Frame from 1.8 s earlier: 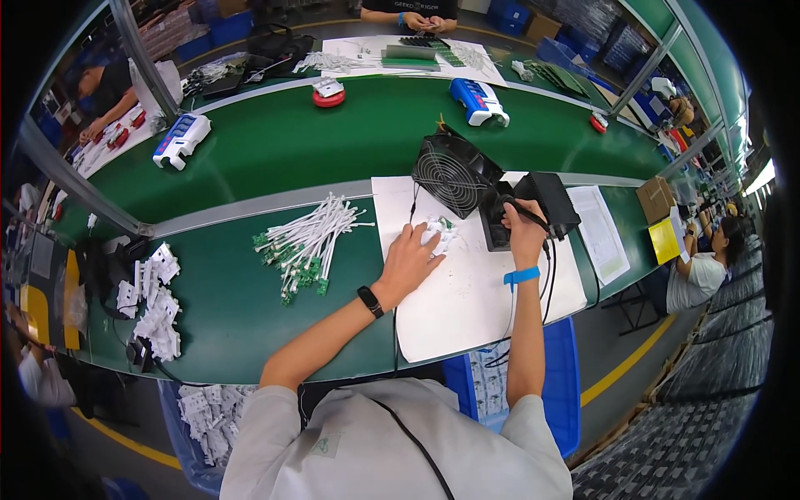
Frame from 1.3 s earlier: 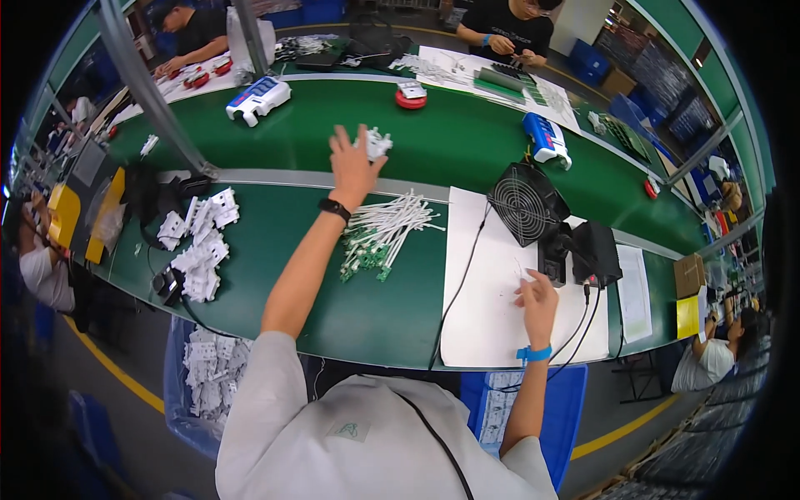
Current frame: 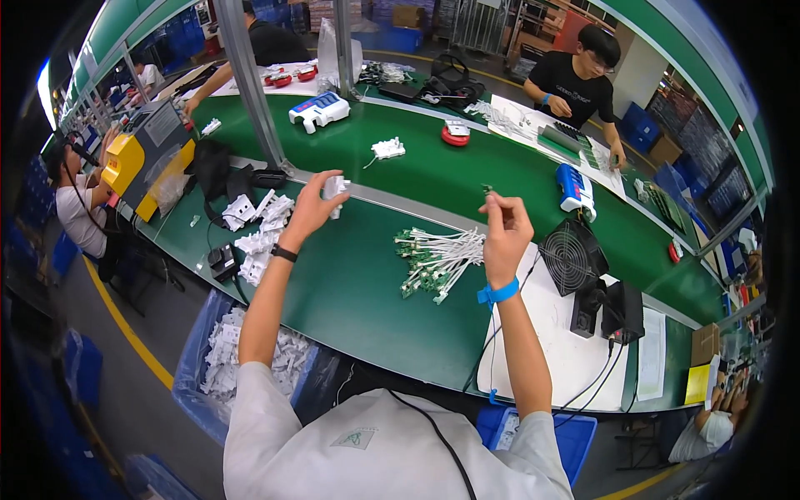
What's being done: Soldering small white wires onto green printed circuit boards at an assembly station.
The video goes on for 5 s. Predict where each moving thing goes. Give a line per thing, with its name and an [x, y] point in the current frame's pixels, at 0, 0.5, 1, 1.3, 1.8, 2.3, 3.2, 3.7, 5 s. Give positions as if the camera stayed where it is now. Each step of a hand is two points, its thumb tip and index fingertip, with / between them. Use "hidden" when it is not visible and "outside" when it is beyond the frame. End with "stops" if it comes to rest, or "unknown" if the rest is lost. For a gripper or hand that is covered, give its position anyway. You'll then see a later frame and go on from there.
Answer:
black soldering iron: [604, 300] [604, 300] [604, 300] [604, 300] [604, 300] [607, 311] [608, 338] [578, 322] [577, 327]
white plastic housing: [335, 194] [414, 246] [414, 255] [410, 261] [463, 250] [514, 305] [542, 299] stops
small green circuit board with white wire: [489, 192] [438, 224] [434, 233] [428, 243] [485, 276] [526, 301] [549, 298] stops
left hand: [344, 193]/[339, 172] [411, 220]/[435, 213] [416, 228]/[431, 235] [423, 241]/[428, 245] [474, 247]/[470, 248] [525, 308]/[529, 293] [542, 309]/[551, 286] [529, 311]/[547, 298] [529, 305]/[546, 297]
right hand: [490, 198]/[487, 199] [449, 233]/[453, 226] [440, 246]/[443, 241] [429, 267]/[427, 250] [460, 285]/[459, 273] [597, 309]/[609, 315] [611, 330]/[612, 333] [578, 318]/[576, 319] [575, 319]/[573, 322]

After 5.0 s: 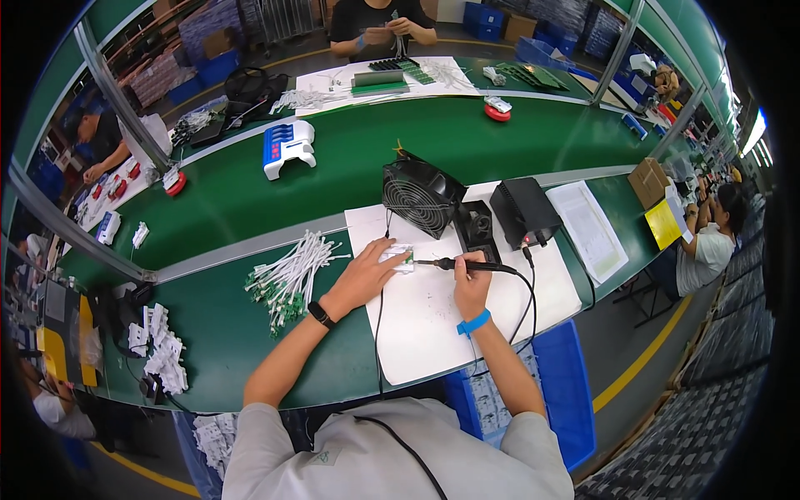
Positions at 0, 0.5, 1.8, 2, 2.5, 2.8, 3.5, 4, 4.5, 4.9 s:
black soldering iron: [462, 265] [461, 263] [455, 255] [455, 253] [466, 257] [464, 255] [515, 246] [498, 227] [491, 228] [491, 228]
white plastic housing: [398, 257] [399, 254] [409, 254] [411, 251] [411, 250] [411, 250] [409, 251] [404, 255] [322, 251] [152, 249]
small green circuit board with white wire: [409, 257] [409, 257] [421, 244] [422, 243] [422, 243] [423, 244] [426, 246] [424, 246] [382, 217] hidden
left hand: [393, 271]/[407, 252] [393, 269]/[408, 250] [419, 273]/[412, 259] [422, 271]/[415, 257] [422, 271]/[416, 258] [422, 272]/[415, 260] [424, 272]/[416, 260] [424, 275]/[416, 262] [381, 246]/[369, 221] [272, 203]/[239, 190]
right hand: [456, 257]/[457, 260] [454, 257]/[455, 260] [449, 249]/[456, 254] [451, 248]/[457, 253] [465, 250]/[470, 257] [464, 251]/[470, 258] [523, 237]/[524, 245] [496, 218]/[500, 222] [490, 240]/[503, 237] [365, 282]/[375, 280]

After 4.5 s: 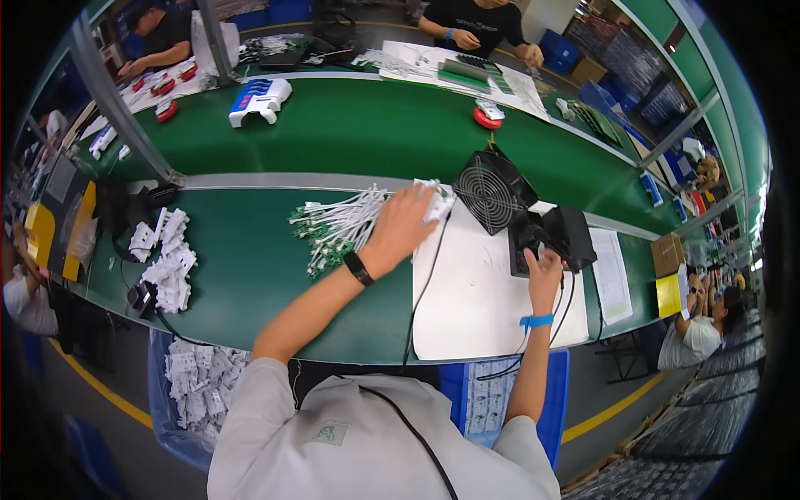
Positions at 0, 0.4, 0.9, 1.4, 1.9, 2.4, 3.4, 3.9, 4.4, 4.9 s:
black soldering iron: [545, 242] [545, 242] [545, 242] [545, 242] [545, 242] [545, 242] [545, 242] [545, 242] [545, 242] [568, 262]
white plastic housing: [434, 200] [239, 118] stops
white plastic housing: hidden hidden hidden [188, 222] [213, 199] [284, 225] [306, 266] [375, 217] [448, 242] [462, 232]
small green circuit board with white wire: hidden hidden [323, 196] [375, 147] [374, 140] [288, 190] [317, 223] [381, 212] [460, 237] [470, 231]
left hand: [431, 219]/[428, 191] [332, 140]/[302, 117] [201, 263]/[181, 234] [200, 230]/[199, 229] [196, 197]/[197, 197] [283, 196]/[285, 186] [312, 243]/[315, 213] [380, 214]/[374, 187] [457, 239]/[454, 219] [463, 238]/[467, 211]
right hand: [527, 250]/[539, 252] [408, 248]/[416, 249] [319, 199]/[328, 196] [368, 148]/[376, 147] [367, 147]/[373, 147] [300, 208]/[305, 201] [323, 235]/[328, 230] [379, 250]/[376, 240] [534, 241]/[548, 243] [561, 252]/[563, 253]

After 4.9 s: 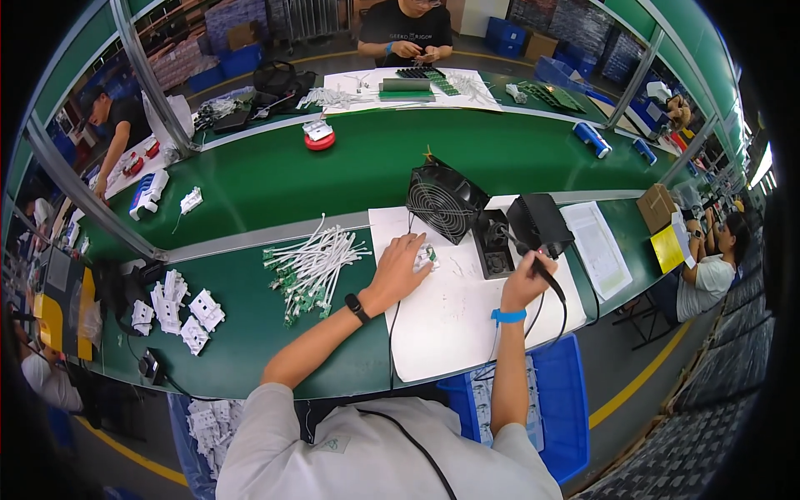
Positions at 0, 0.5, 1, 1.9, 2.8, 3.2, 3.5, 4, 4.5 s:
black soldering iron: [534, 260] [483, 267] [479, 266] [473, 276] [482, 268] [474, 267] [472, 267] [485, 270] [484, 269]
left hand: [426, 264]/[424, 237] [412, 283]/[425, 262] [413, 283]/[427, 262] [407, 276]/[425, 260] [429, 281]/[430, 259] stops
right hand: [527, 251]/[530, 252] [480, 261]/[481, 261] [474, 261]/[477, 261] [464, 271]/[470, 272] [477, 263]/[483, 266] [465, 263]/[469, 265] [463, 263]/[468, 265] [481, 265]/[487, 271] [479, 264]/[485, 269]

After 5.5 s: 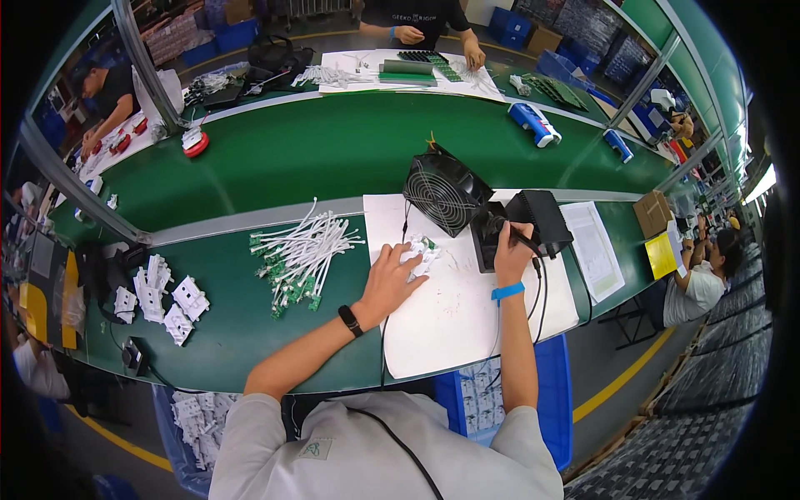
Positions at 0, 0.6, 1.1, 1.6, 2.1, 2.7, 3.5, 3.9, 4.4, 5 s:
white plastic housing: [421, 256] [371, 225] [168, 191] stops
white plastic housing: [190, 297] [190, 297] [190, 297] [188, 295] [189, 271] [240, 279] [249, 282] [261, 275] [335, 275] [405, 266]
small green circuit board with white wire: [429, 245] [401, 203] hidden hidden hidden hidden hidden hidden hidden hidden
small green circuit board with white wire: hidden hidden hidden [260, 235] [257, 195] [253, 243] [257, 257] [270, 256] [346, 260] [416, 255]
left hand: [422, 277]/[419, 257] [391, 236]/[388, 215] [243, 245]/[215, 214] [209, 308]/[182, 274] [185, 275]/[193, 243] [228, 252]/[250, 232] [258, 262]/[264, 242] [269, 253]/[268, 244] [343, 266]/[339, 239] [416, 261]/[405, 239]
right hand: [505, 221]/[508, 227] [502, 255]/[509, 253] [341, 270]/[346, 262] [264, 234]/[264, 233] [260, 197]/[266, 198] [265, 250]/[268, 245] [266, 277]/[262, 261] [296, 275]/[293, 268] [453, 247]/[448, 264] [513, 218]/[511, 221]

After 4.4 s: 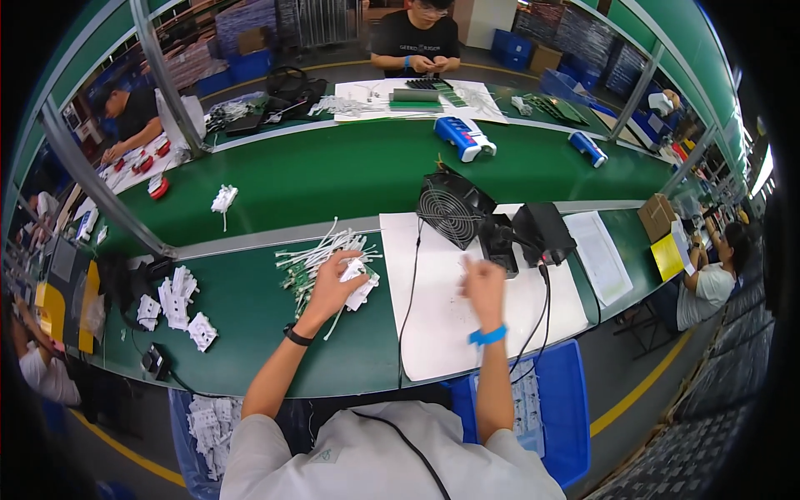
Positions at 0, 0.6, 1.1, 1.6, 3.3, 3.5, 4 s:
black soldering iron: [521, 239] [524, 238] [536, 273] [483, 267] [484, 278] stops
white plastic housing: [358, 284] [420, 277] [428, 267] [427, 272] stops
small green circuit board with white wire: [368, 272] [430, 269] [434, 261] [435, 267] [430, 273] stops
left hand: [365, 277]/[360, 253] [431, 274]/[420, 255] [428, 270]/[422, 247] [414, 283]/[429, 265] stops
right hand: [463, 257]/[460, 274] [518, 231]/[516, 234] [529, 254]/[527, 259] [474, 259]/[478, 263] [478, 270]/[481, 276] stops

